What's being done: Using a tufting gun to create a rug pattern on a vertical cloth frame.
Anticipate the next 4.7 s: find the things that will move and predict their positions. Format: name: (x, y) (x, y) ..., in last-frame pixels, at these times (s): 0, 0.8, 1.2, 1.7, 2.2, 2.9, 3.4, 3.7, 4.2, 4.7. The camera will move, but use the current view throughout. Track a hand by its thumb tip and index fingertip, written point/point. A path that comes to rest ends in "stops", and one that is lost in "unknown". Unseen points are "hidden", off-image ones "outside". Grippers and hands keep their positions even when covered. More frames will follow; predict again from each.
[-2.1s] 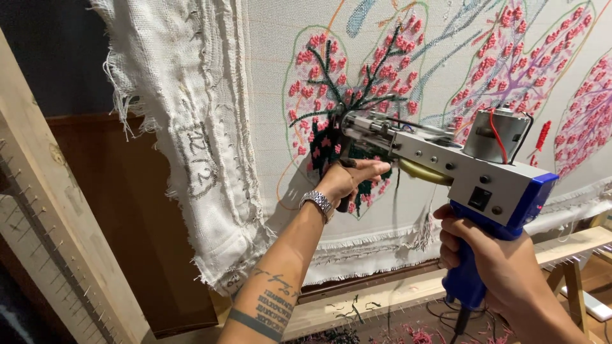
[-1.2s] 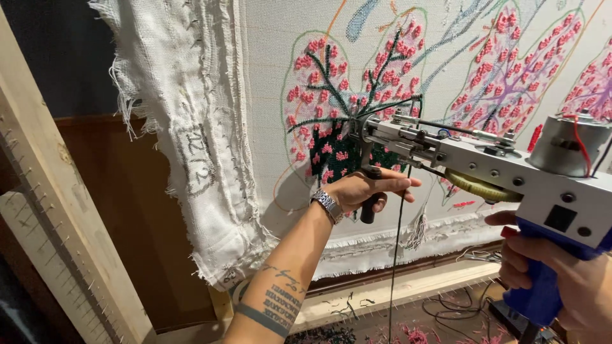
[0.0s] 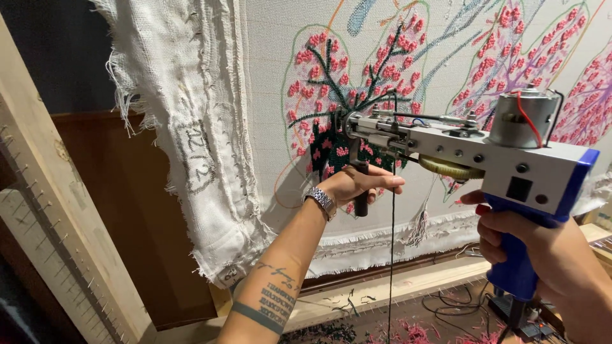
blue and silver tufting gun: (488, 162) (466, 156) (468, 156) (474, 154) (521, 160) (517, 162) (496, 156) (462, 152) (464, 154) (511, 160)
left hand: (398, 183)/(398, 191) (393, 163)/(394, 173) (391, 162)/(396, 168) (390, 160)/(397, 162) (412, 169)/(420, 171) (409, 191)/(404, 196) (402, 185)/(397, 190) (394, 165)/(389, 167) (392, 160)/(395, 164) (410, 171)/(421, 163)
right hand: (483, 218)/(470, 201) (460, 207)/(455, 202) (459, 207)/(451, 204) (467, 207)/(454, 198) (520, 222)/(492, 203) (520, 222)/(490, 202) (495, 211)/(474, 198) (454, 204)/(442, 192) (456, 204)/(447, 201) (512, 221)/(487, 197)

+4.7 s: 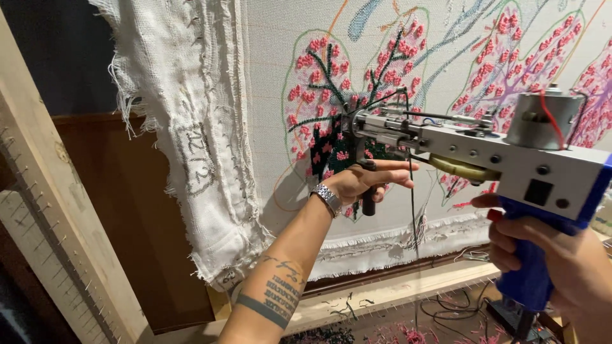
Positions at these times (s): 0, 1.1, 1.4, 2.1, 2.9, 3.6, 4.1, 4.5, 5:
blue and silver tufting gun: (504, 165) (498, 157) (480, 151) (463, 155) (468, 158) (538, 206) (556, 216) (558, 226) (560, 231)
left hand: (405, 176)/(416, 168) (404, 181)/(408, 187) (399, 173)/(399, 182) (394, 163)/(398, 171) (392, 162)/(396, 167) (422, 194)/(429, 200) (453, 194)/(458, 202) (445, 209)/(453, 207) (455, 209)/(455, 207)
right hand: (505, 225)/(480, 202) (501, 217)/(480, 197) (480, 206)/(464, 197) (459, 207)/(449, 205) (461, 212)/(447, 206) (541, 267)/(508, 241) (564, 280)/(530, 254) (551, 287)/(519, 264) (555, 289)/(525, 265)

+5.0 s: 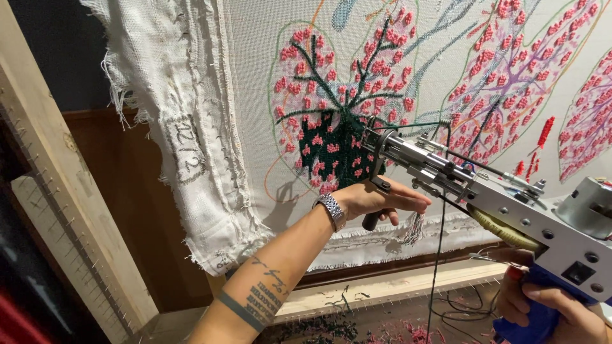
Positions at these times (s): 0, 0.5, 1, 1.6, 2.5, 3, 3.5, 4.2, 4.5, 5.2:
blue and silver tufting gun: (535, 231) (540, 231) (545, 234) (543, 232) (541, 231) (542, 232) (541, 229) (540, 231) (533, 228) (497, 239)
left hand: (420, 206)/(428, 203) (385, 216)/(390, 196) (326, 131)/(324, 102) (327, 119)/(321, 112) (323, 108)/(317, 109) (335, 127)/(328, 100) (354, 120)/(351, 107) (356, 110)/(350, 107) (370, 105)/(350, 116) (394, 234)/(396, 224)
right hand: (532, 292)/(507, 266) (536, 294)/(508, 271) (543, 295)/(512, 263) (542, 298)/(507, 264) (541, 294)/(509, 258) (540, 296)/(506, 265) (539, 296)/(505, 260) (538, 294)/(500, 258) (534, 290)/(502, 266) (517, 285)/(493, 266)

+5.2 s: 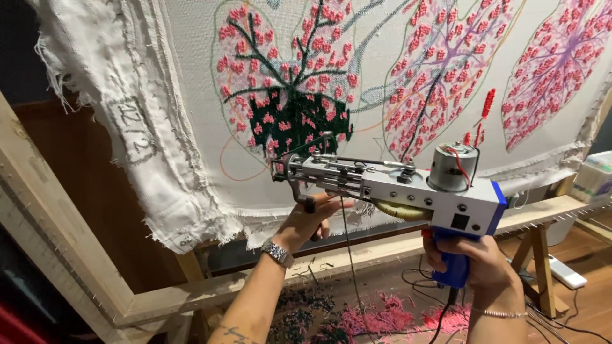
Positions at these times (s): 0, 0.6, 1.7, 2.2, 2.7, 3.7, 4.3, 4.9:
blue and silver tufting gun: (432, 204) (422, 171) (424, 170) (432, 181) (416, 148) (365, 156) (389, 163) (375, 153)
left hand: (336, 205)/(346, 197) (323, 189)/(337, 188) (331, 217)/(334, 204) (321, 187)/(326, 185) (317, 155)/(319, 153) (314, 147)/(314, 153) (324, 159)/(317, 155) (322, 154)/(316, 148)
right hand: (450, 245)/(431, 230) (423, 200)/(425, 201) (436, 198)/(438, 201) (449, 227)/(437, 227) (412, 195)/(408, 192) (336, 196)/(338, 197) (369, 205)/(369, 201) (352, 193)/(350, 192)

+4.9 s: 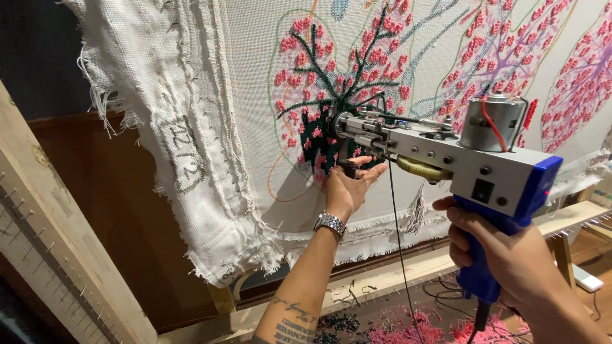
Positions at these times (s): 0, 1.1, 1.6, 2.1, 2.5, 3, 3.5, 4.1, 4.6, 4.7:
blue and silver tufting gun: (459, 169) (445, 170) (448, 168) (451, 166) (453, 161) (460, 160) (516, 176) (511, 177) (516, 171) (513, 171)
left hand: (384, 169)/(370, 162) (375, 165)/(363, 164) (375, 165)/(366, 162) (377, 162)/(364, 165) (379, 157)/(366, 152) (350, 141)/(364, 143) (404, 181)/(412, 169) (403, 191)/(401, 193) (330, 121)/(345, 126) (331, 129)/(341, 130)
right hand: (453, 213)/(441, 210) (440, 214)/(429, 212) (446, 216)/(432, 213) (445, 211)/(435, 211) (450, 209)/(435, 208) (450, 204)/(434, 201) (514, 227)/(489, 213) (513, 228)/(489, 214) (517, 225)/(492, 206) (516, 226)/(491, 207)

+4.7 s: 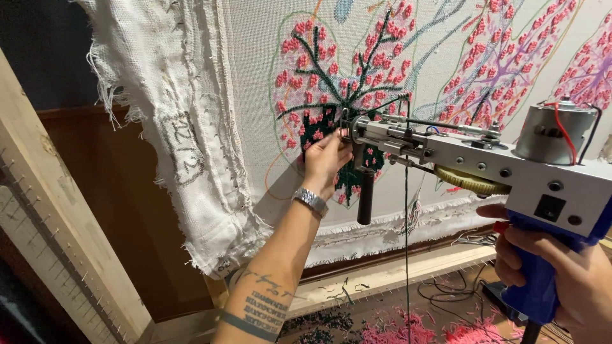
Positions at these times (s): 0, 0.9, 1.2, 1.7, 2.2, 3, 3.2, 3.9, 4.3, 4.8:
blue and silver tufting gun: (513, 179) (485, 167) (470, 164) (468, 163) (439, 169) (455, 174) (460, 177) (470, 181) (487, 182) (476, 178)
left hand: (336, 131)/(345, 133) (384, 179)/(392, 179) (385, 181)/(388, 183) (387, 186)/(387, 190) (372, 170)/(375, 169) (374, 173)/(378, 171) (374, 174)/(376, 176) (380, 177)/(383, 177) stops
right hand: (513, 233)/(490, 213) (488, 220)/(468, 206) (468, 212)/(453, 199) (465, 210)/(449, 198) (433, 210)/(428, 200) (446, 219)/(430, 214) (450, 224)/(434, 218) (464, 229)/(453, 218) (480, 230)/(468, 222) (468, 226)/(458, 215)

